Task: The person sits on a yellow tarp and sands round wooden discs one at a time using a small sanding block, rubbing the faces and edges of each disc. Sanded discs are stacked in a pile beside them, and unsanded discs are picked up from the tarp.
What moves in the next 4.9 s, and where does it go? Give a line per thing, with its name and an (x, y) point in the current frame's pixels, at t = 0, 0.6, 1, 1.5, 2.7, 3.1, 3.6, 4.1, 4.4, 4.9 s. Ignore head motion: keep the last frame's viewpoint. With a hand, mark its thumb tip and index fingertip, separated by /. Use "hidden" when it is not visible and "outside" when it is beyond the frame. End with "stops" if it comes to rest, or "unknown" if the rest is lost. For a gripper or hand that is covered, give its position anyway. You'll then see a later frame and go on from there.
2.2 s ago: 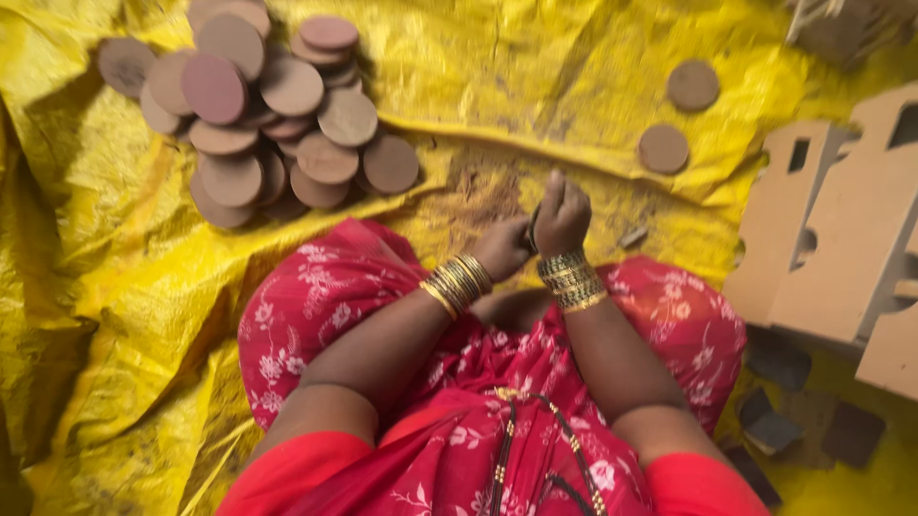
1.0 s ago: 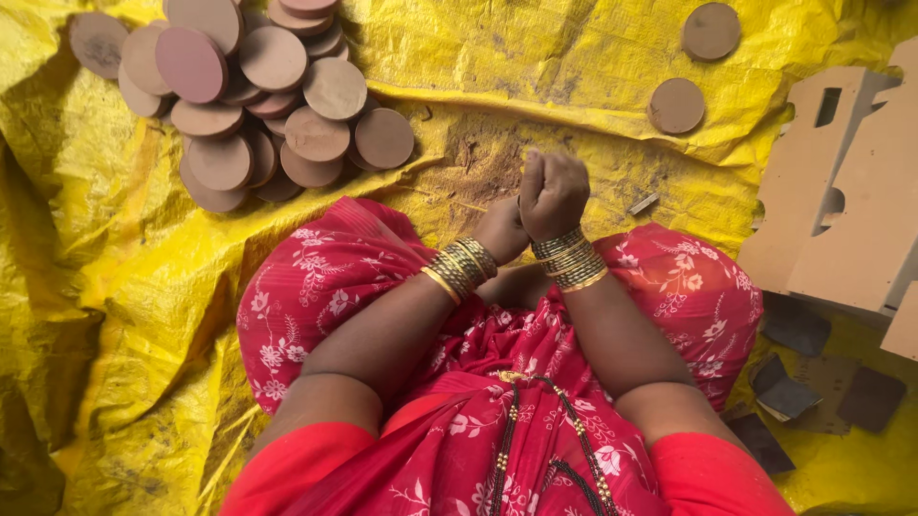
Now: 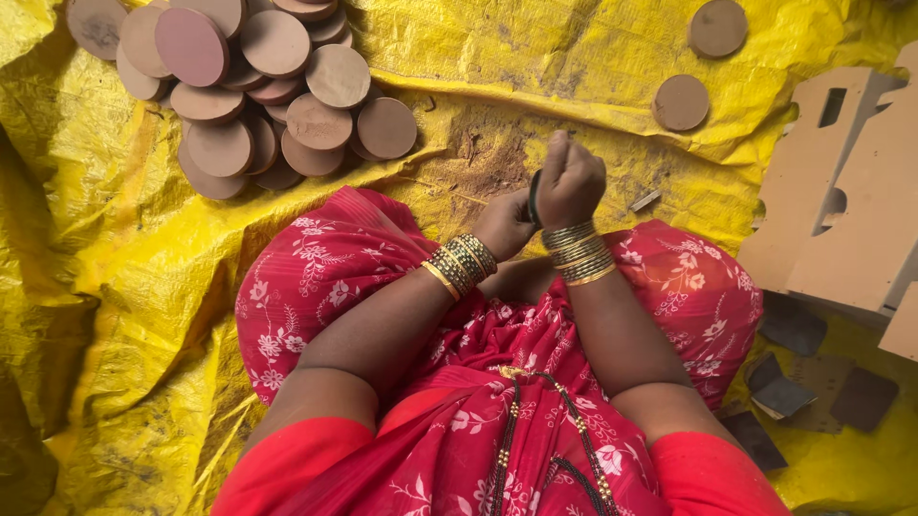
round wooden disc: (525, 209) (537, 197) (542, 197) (539, 196) (559, 187) (560, 169) (556, 121) (556, 128) (535, 112) (550, 141)
dark sandpaper piece: (534, 198) (551, 190) (566, 179) (575, 169) (593, 156) (567, 165) (597, 170) (570, 162) (590, 133) (601, 127)
left hand: (545, 219)/(549, 200) (551, 219)/(549, 203) (549, 217)/(549, 197) (546, 218)/(546, 194) (558, 191)/(558, 177) (574, 185)/(565, 170) (563, 141)/(558, 113) (566, 142)/(562, 118) (539, 112)/(529, 96) (555, 153)/(551, 133)
right hand: (568, 138)/(559, 155) (584, 131)/(571, 160) (592, 122)/(577, 155) (614, 116)/(599, 136) (624, 103)/(610, 127) (591, 113)/(588, 123) (639, 104)/(612, 140) (578, 138)/(582, 119) (595, 122)/(606, 98) (597, 107)/(611, 90)

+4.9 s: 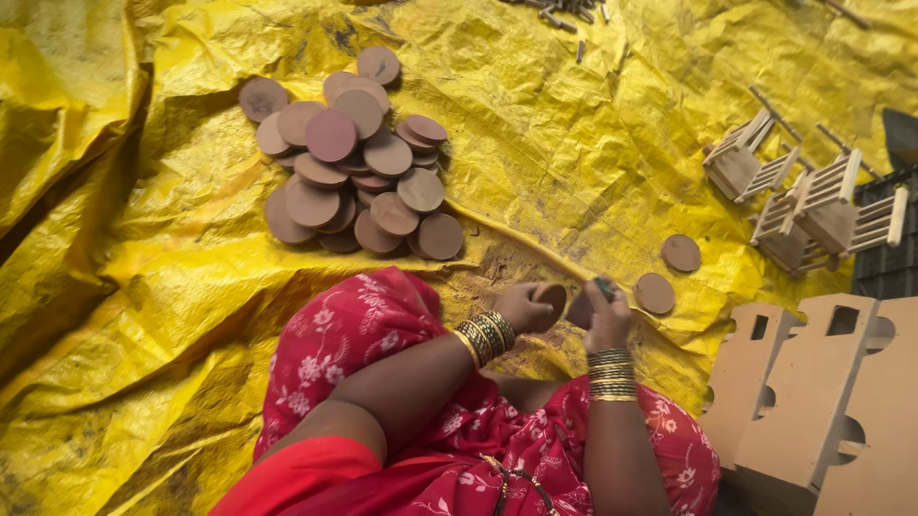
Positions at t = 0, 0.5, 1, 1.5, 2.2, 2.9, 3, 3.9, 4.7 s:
round wooden disc: (549, 300) (541, 314) (558, 333) (547, 327) (556, 337) (538, 334) (542, 334) (538, 340) (538, 344)
dark sandpaper piece: (591, 301) (583, 315) (580, 314) (548, 325) (578, 316) (541, 332) (547, 326) (543, 336) (544, 333)
left hand: (552, 309)/(550, 294) (547, 325)/(545, 309) (561, 351)/(567, 330) (559, 354)/(563, 332) (558, 356)/(565, 330) (550, 361)/(555, 333) (549, 360)/(555, 336) stops
right hand: (591, 285)/(602, 277) (603, 287)/(584, 303) (590, 291)/(576, 308) (578, 292)/(571, 305) (594, 290)/(582, 308) (565, 295)/(557, 309) (567, 294)/(559, 314) (567, 300)/(562, 315) (575, 298)/(569, 323)

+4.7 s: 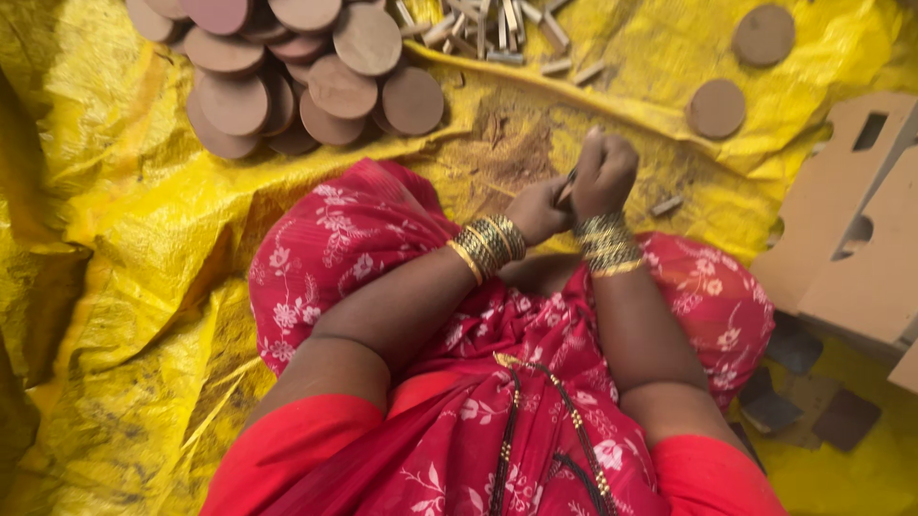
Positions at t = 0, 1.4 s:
dark sandpaper piece: (569, 179) (607, 164)
right hand: (606, 128)/(601, 160) (626, 126)/(611, 154)

